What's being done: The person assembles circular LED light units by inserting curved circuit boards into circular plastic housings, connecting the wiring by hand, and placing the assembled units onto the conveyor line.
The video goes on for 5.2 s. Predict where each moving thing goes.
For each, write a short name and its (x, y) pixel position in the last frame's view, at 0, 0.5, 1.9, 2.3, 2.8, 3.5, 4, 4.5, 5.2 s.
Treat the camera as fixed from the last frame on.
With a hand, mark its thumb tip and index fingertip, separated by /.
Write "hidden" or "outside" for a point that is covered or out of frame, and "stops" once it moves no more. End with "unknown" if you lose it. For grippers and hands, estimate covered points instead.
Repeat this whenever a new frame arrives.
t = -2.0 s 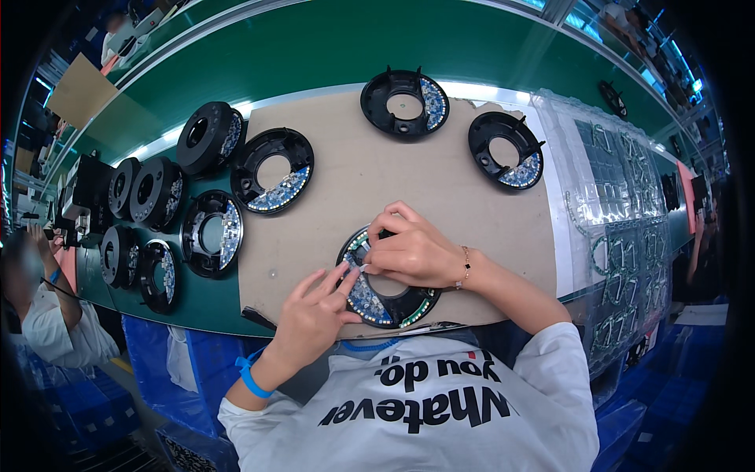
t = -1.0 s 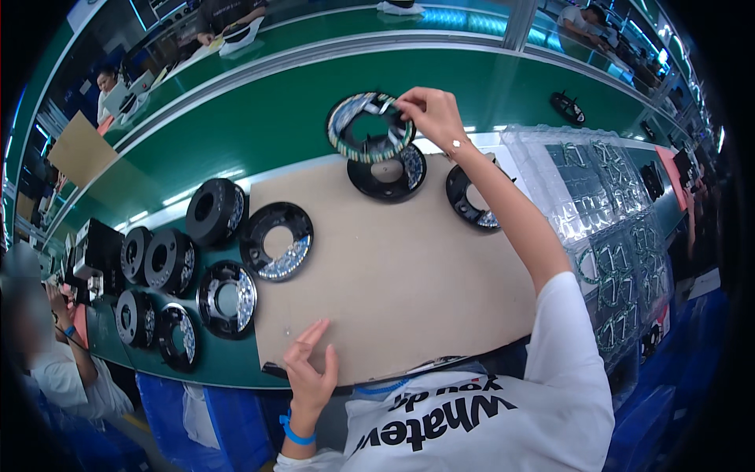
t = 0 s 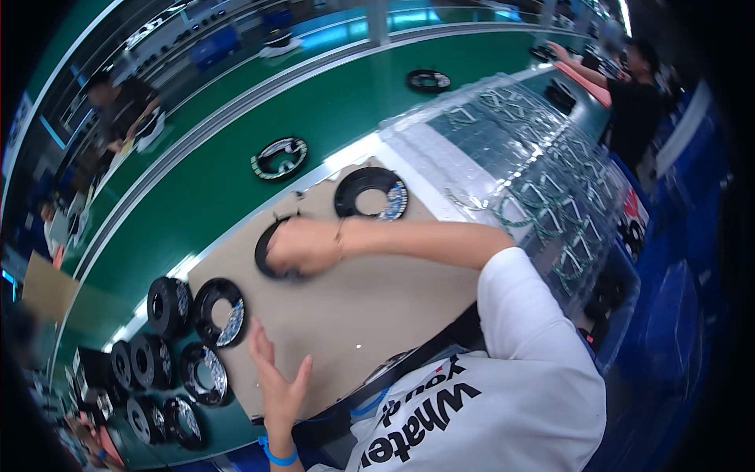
black circular housing: (287, 247) (315, 301) (325, 307) (325, 307) (325, 307) (328, 313) (329, 310) (332, 314) (331, 321)
black circular housing: (428, 81) (428, 81) (428, 81) (428, 81) (428, 81) (428, 81) (428, 81) (326, 132) (281, 228)
curved green LED circuit board: hidden hidden (317, 324) (331, 266) (324, 265) (321, 278) (327, 275) (332, 279) (332, 282)
left hand: (306, 359)/(259, 326) (308, 322)/(282, 295) (279, 306)/(288, 295) (286, 285)/(288, 274) (294, 292)/(291, 284) (308, 325)/(306, 288) (303, 320)/(305, 291) (308, 325)/(309, 298) (309, 318)/(297, 294)
right hand: (295, 266)/(290, 266) (425, 111)/(435, 91) (338, 302)/(302, 274) (337, 269)/(334, 269) (335, 268)/(328, 260) (360, 298)/(330, 277) (342, 268)/(323, 252) (334, 144)/(327, 141) (318, 271)/(307, 269)

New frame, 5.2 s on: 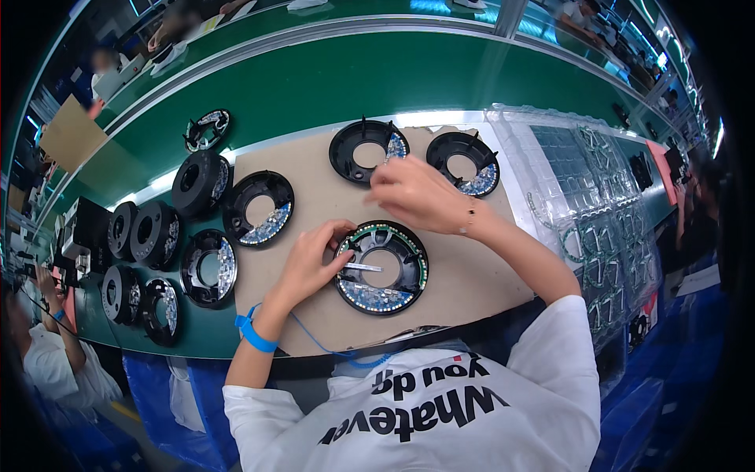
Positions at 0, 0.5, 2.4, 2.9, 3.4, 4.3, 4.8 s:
black circular housing: (381, 267) (381, 271) (378, 285) stops
curved green LED circuit board: (392, 229) (392, 233) (412, 292) (416, 289) stops
left hand: (351, 254)/(351, 225) (350, 256)/(359, 237) (341, 315)/(338, 304) (344, 299)/(323, 290) (345, 282)/(315, 278) stops
right hand: (386, 211)/(376, 205) (421, 254)/(405, 248) (366, 284)/(349, 273) (364, 286)/(353, 275) (362, 286)/(358, 275) (367, 275)/(361, 277) (364, 281)/(360, 277)

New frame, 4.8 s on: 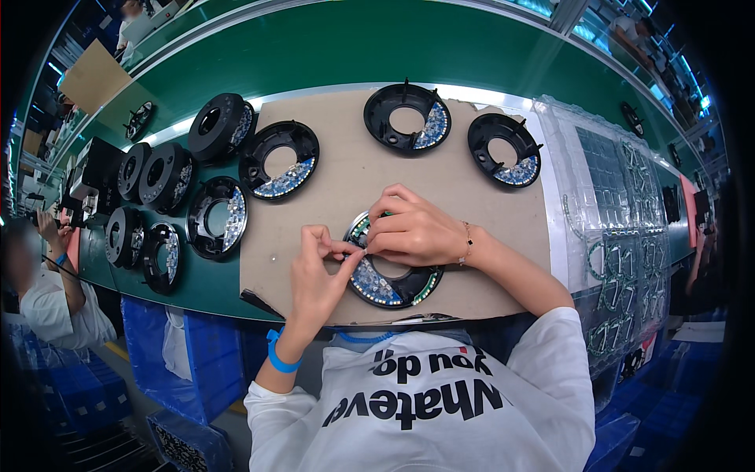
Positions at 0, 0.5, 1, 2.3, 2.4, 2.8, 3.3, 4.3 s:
black circular housing: (394, 260) (393, 260) (393, 261) (393, 260) (393, 261) (393, 260) (384, 79) (321, 56)
black circular housing: (632, 118) (632, 118) (632, 118) (632, 118) (632, 118) (632, 118) (632, 118) (580, 85)
curved green LED circuit board: (435, 271) (437, 271) (437, 272) (439, 271) (440, 272) (438, 258) (424, 96) (394, 52)
left hand: (357, 252)/(327, 243) (356, 280)/(325, 267) (356, 280)/(326, 266) (356, 288)/(351, 281) (357, 291)/(355, 283) (353, 290)/(354, 277) (318, 276)/(300, 274) (405, 149)/(378, 123)
right hand: (380, 254)/(377, 249) (383, 256)/(379, 252) (383, 255)/(378, 252) (380, 258)/(384, 254) (381, 258)/(384, 254) (381, 240)/(372, 230) (414, 56)/(413, 56) (555, 83)/(554, 77)

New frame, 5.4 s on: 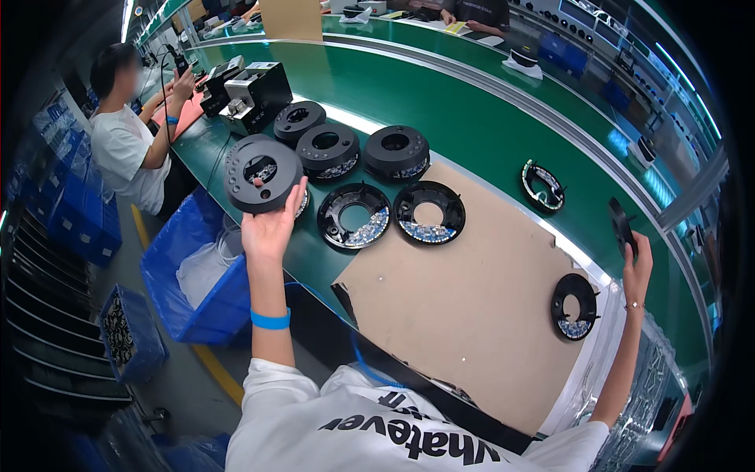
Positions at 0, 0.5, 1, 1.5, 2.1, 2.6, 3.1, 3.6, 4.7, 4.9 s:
black circular housing: (573, 307) (573, 307) (573, 307) (573, 307) (565, 307) (509, 322) (504, 317) (522, 325) stops
black circular housing: (263, 173) (270, 183) (275, 186) (287, 188) stops
black circular housing: (622, 229) (525, 238) (350, 192) (353, 204) stops
curved green LED circuit board: hidden hidden hidden hidden hidden hidden (608, 419) (548, 327) (517, 296) (519, 296)
left hand: (254, 190)/(259, 173) (259, 198)/(281, 176) (246, 199)/(271, 180) (262, 224)/(274, 212) (493, 302)/(505, 273) (475, 312)/(483, 311) (471, 306)/(482, 300) (498, 323)/(526, 300) (478, 287)/(499, 284) (477, 293)/(504, 283)
right hand: (630, 245)/(633, 235) (557, 257)/(554, 238) (378, 193)/(370, 186) (425, 245)/(423, 219) (537, 327)/(551, 316) (575, 379)/(583, 375) (604, 428)/(605, 430) (554, 360)/(555, 349) (526, 329)/(526, 314) (523, 335)/(524, 314)

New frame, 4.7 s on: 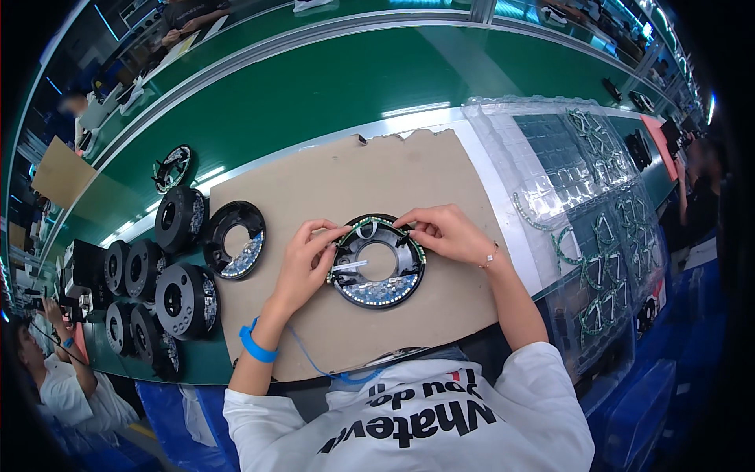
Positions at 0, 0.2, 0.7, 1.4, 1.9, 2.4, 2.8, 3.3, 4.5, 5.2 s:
black circular housing: (377, 262) (377, 261) (375, 261) (372, 267) (371, 268) (354, 284) (348, 293) (343, 299) (351, 299) (351, 299)
curved green LED circuit board: (374, 219) (373, 219) (372, 222) (368, 229) (366, 228) (363, 245) (385, 300) (380, 306) (389, 305) (388, 307)
left hand: (332, 250)/(346, 230) (334, 258)/(347, 226) (337, 265)/(351, 235) (334, 269)/(346, 244) (340, 267)/(357, 239) (329, 269)/(343, 225) (329, 266)/(335, 211) (331, 267)/(332, 213) (327, 321)/(307, 310) (330, 309)/(299, 306)
right hand: (413, 235)/(400, 224) (416, 244)/(396, 228) (409, 252)/(394, 229) (401, 256)/(390, 232) (406, 253)/(387, 230) (394, 281)/(394, 254) (363, 278)/(347, 291) (340, 289)/(328, 283) (341, 297)/(331, 287) (343, 291)/(340, 289)

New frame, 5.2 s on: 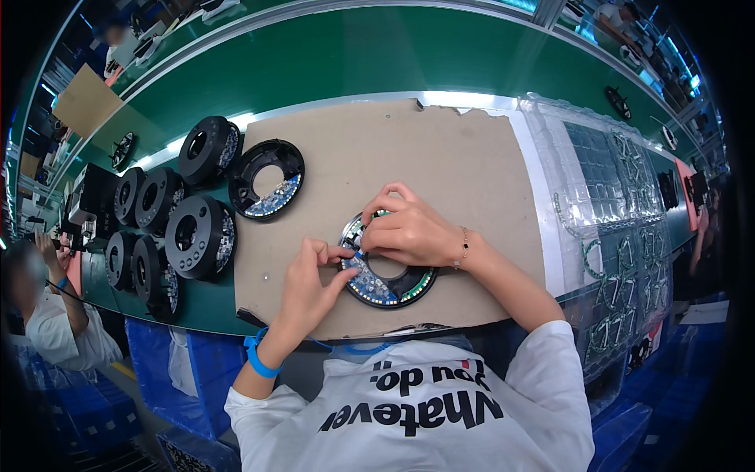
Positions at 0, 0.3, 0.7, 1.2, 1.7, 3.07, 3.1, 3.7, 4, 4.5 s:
black circular housing: (388, 260) (387, 257) (386, 256) (384, 256) (384, 255) (385, 113) (392, 96) (456, 36) stops
black circular housing: (267, 179) (267, 179) (267, 179) (267, 179) (267, 179) (267, 179) (267, 179) (328, 169) (265, 171) (256, 172)
black circular housing: (617, 103) (617, 103) (617, 103) (617, 103) (617, 103) (617, 103) (617, 103) (617, 103) (588, 70) (571, 62)
curved green LED circuit board: (428, 274) (428, 270) (426, 269) (425, 268) (424, 268) (416, 132) (420, 116) (465, 26) stops
left hand: (355, 268)/(323, 259) (356, 292)/(328, 270) (359, 292)/(327, 273) (359, 291)/(326, 272) (358, 292)/(329, 274) (286, 226)/(271, 198) (286, 220)/(274, 192) (321, 220)/(335, 196) (270, 217)/(275, 190) (264, 222)/(261, 193)
right hand: (373, 252)/(371, 249) (375, 254)/(373, 250) (375, 255)/(373, 251) (375, 255)/(374, 253) (376, 256)/(379, 254) (406, 98)/(405, 101) (417, 82)/(415, 85) (473, 59)/(473, 57) (543, 88)/(546, 80) (539, 83)/(539, 80)

